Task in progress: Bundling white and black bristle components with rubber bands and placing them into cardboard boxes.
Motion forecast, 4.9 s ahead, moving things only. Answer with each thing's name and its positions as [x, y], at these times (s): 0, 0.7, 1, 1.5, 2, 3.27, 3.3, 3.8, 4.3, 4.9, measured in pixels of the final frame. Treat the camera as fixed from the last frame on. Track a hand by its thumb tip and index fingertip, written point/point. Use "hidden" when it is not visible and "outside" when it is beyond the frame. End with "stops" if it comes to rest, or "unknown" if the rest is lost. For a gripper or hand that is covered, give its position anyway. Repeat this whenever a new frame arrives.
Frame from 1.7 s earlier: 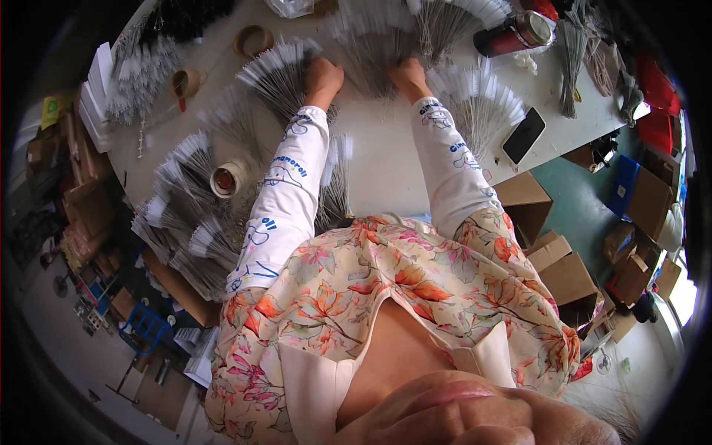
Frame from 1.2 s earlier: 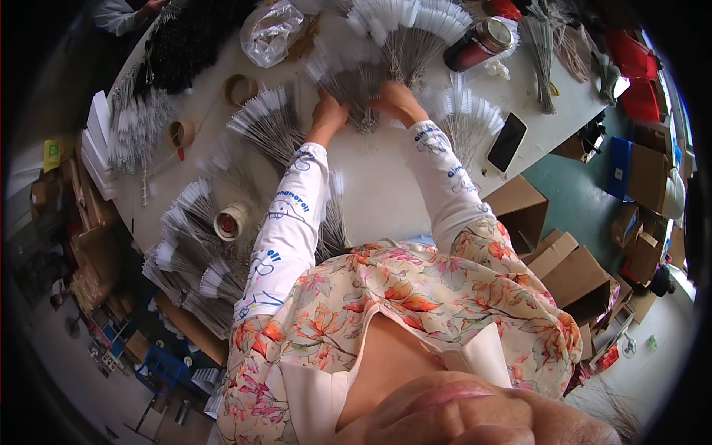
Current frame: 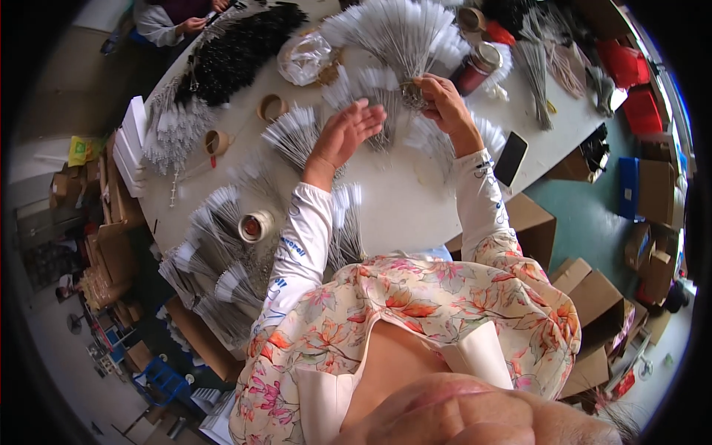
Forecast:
bundle of white bristle wire brushes: [403, 42] [337, 119] [353, 121] [297, 124] [255, 128] [367, 103] stops
bundle of white bristle wire brushes: hidden hidden hidden hidden hidden [453, 62] [451, 67] [329, 148] [325, 142] [291, 166]
left hand: [354, 106]/[372, 104] [327, 116]/[364, 100] [351, 122]/[379, 124] [326, 115]/[320, 112] [278, 120]/[277, 121] [374, 141]/[389, 135] [373, 137]/[392, 131] [330, 138]/[343, 129] [356, 142]/[344, 131] [301, 143]/[310, 145]
right hand: [418, 81]/[416, 90] [375, 183]/[367, 171] [365, 189]/[364, 178] [371, 200]/[378, 198] [429, 181]/[429, 196] [440, 84]/[441, 94] [437, 92]/[441, 103] [370, 200]/[368, 192] [368, 219]/[364, 217] [361, 202]/[361, 209]

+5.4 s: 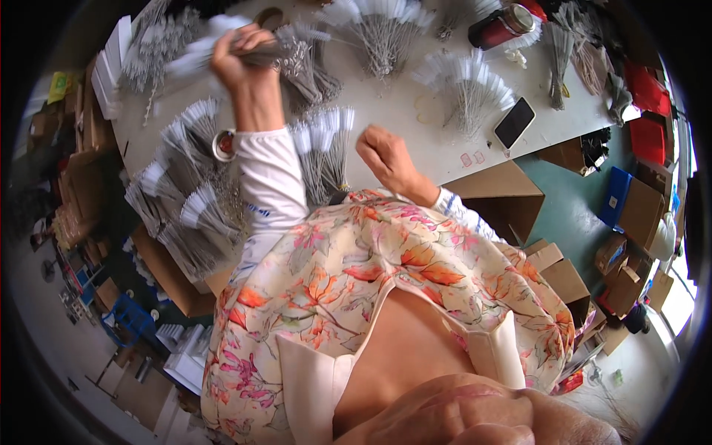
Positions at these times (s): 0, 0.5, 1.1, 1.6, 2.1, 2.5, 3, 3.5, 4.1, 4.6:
bundle of white bristle wire brushes: [239, 52] [371, 15] [371, 22] [372, 21] [376, 25] [384, 31] [384, 31] [384, 31] hidden hidden
bundle of white bristle wire brushes: [456, 13] [456, 13] [475, 5] outside outside [327, 49] [339, 57] [269, 34] [375, 11] [372, 17]
left hand: [245, 24]/[247, 31] [395, 36]/[331, 8] [379, 46]/[344, 23] [381, 45]/[344, 23] [362, 21]/[376, 11] [310, 48]/[361, 35] [336, 46]/[345, 48] [272, 22]/[278, 11] [393, 31]/[334, 15] [384, 38]/[358, 23]
right hand: [370, 140]/[375, 144] [445, 64]/[436, 60] [454, 37]/[459, 40] [450, 12]/[455, 25] [428, 35]/[421, 50] [355, 117]/[360, 109] [358, 126]/[355, 121] [352, 122]/[377, 135] [414, 43]/[423, 56] [403, 48]/[406, 50]

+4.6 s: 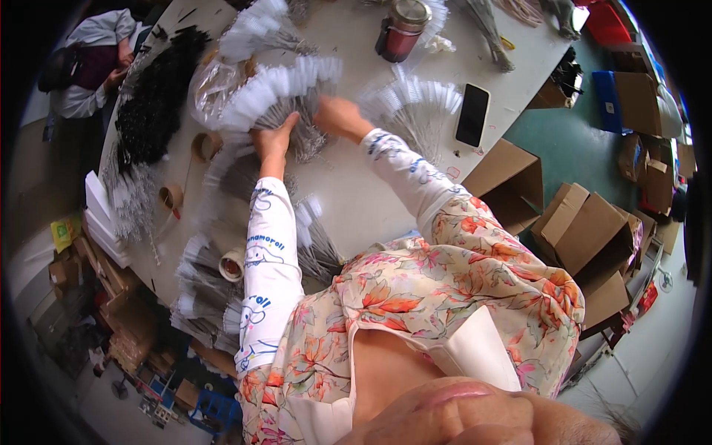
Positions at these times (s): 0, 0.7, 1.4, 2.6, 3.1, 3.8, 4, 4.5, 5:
bundle of white bristle wire brushes: [261, 31] [261, 31] hidden [257, 10] [201, 266] [217, 342] [223, 340] [209, 346] [194, 316]
left hand: [297, 115]/[268, 112] [303, 117]/[261, 134] [286, 137]/[270, 145] [308, 267]/[303, 263] [234, 277]/[226, 234] [219, 322]/[231, 286] [232, 319]/[244, 293] [211, 325]/[214, 314] [203, 292]/[191, 291]
right hand: [320, 112]/[325, 109] [358, 82]/[361, 77] [341, 93]/[338, 85] [289, 30]/[303, 15] [251, 243]/[259, 220] [260, 330]/[255, 333] [266, 331]/[259, 331] [268, 347]/[274, 345] [246, 287]/[266, 292]

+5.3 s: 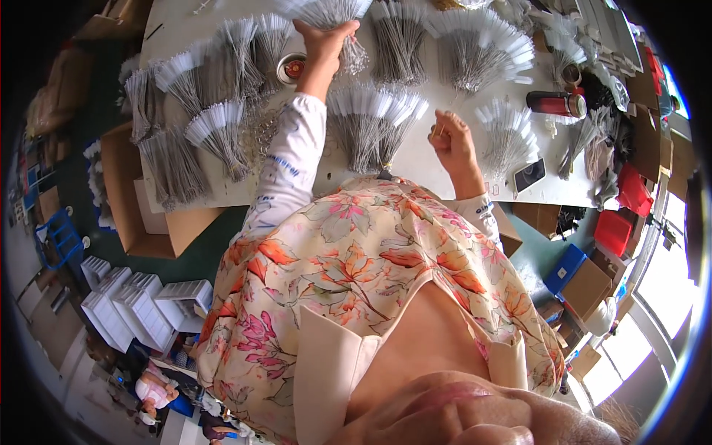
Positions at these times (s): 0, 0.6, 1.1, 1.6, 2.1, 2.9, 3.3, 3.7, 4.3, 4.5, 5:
bundle of white bristle wire brushes: [332, 16] [309, 24] [321, 36] stops
bundle of white bristle wire brushes: [564, 47] [564, 47] [564, 47] [561, 51] [601, 60] [488, 15] [353, 40] [283, 71] [296, 82] [300, 85] [256, 80]
whitish tape roll with red centre: [293, 69] [293, 69] [293, 69] [293, 69] [293, 69] [296, 95] stops
left hand: [351, 24]/[315, 16] [345, 47]/[280, 44] [289, 68]/[271, 61] [237, 120]/[229, 120] [259, 114]/[253, 111] [306, 105]/[301, 74] [330, 86]/[318, 47] [294, 72]/[316, 57] [321, 76]/[332, 74] [321, 79]/[329, 79] [267, 55]/[271, 54]
right hand: [442, 113]/[451, 127] [469, 133]/[466, 137] [536, 41]/[537, 44] [550, 66]/[554, 72] [587, 57]/[591, 70] [474, 45]/[462, 46] [351, 89]/[370, 90] [326, 118]/[328, 111] [328, 136]/[315, 126] [331, 134]/[327, 133] [339, 149]/[340, 147]

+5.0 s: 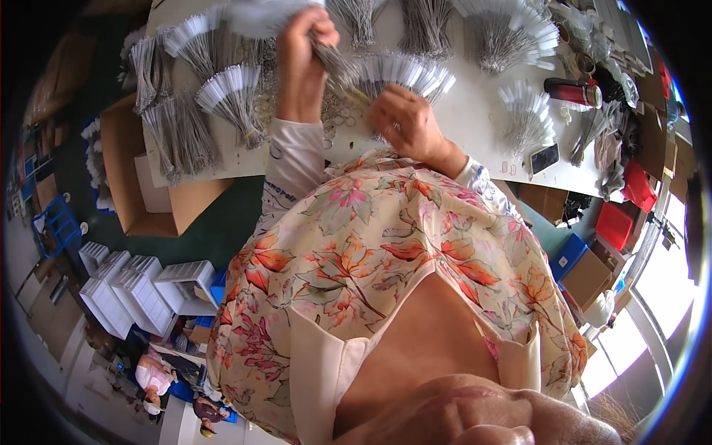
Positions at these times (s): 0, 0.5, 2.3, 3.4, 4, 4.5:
bundle of white bristle wire brushes: [300, 28] [259, 4] outside [317, 4] stops
bundle of white bristle wire brushes: hidden hidden hidden [594, 108] [572, 63] [444, 36]
left hand: [309, 8]/[313, 8] outside [343, 11]/[329, 13] [296, 64]/[280, 60] [537, 52]/[544, 54] [433, 31]/[469, 35]
right hand: [384, 111]/[385, 109] [394, 47]/[388, 48] [513, 82]/[502, 74] [592, 105]/[595, 102] [592, 93]/[599, 79] [452, 100]/[455, 91]

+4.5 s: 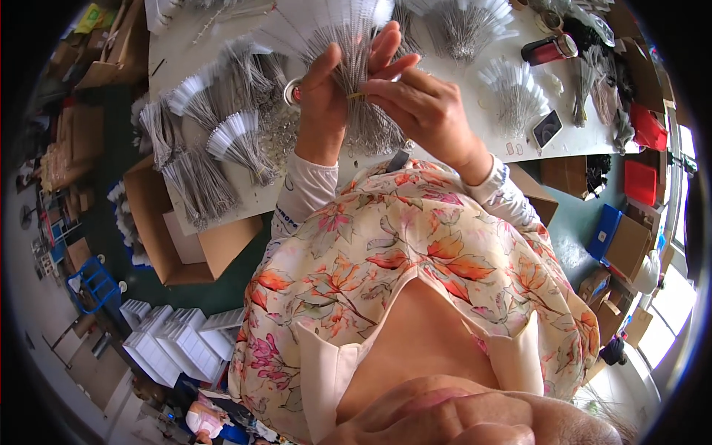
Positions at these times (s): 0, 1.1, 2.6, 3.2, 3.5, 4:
bundle of white bristle wire brushes: [347, 47] [289, 61] [261, 41] [260, 45] [270, 43] [268, 59]
left hand: [329, 49]/[384, 32] [320, 57]/[317, 55] [286, 41]/[239, 38] [293, 65]/[266, 52] [304, 61]/[274, 51] [299, 71]/[266, 68]
right hand: [380, 103]/[373, 94] [365, 112]/[367, 112] [389, 99]/[393, 118] [449, 67]/[440, 67] outside outside

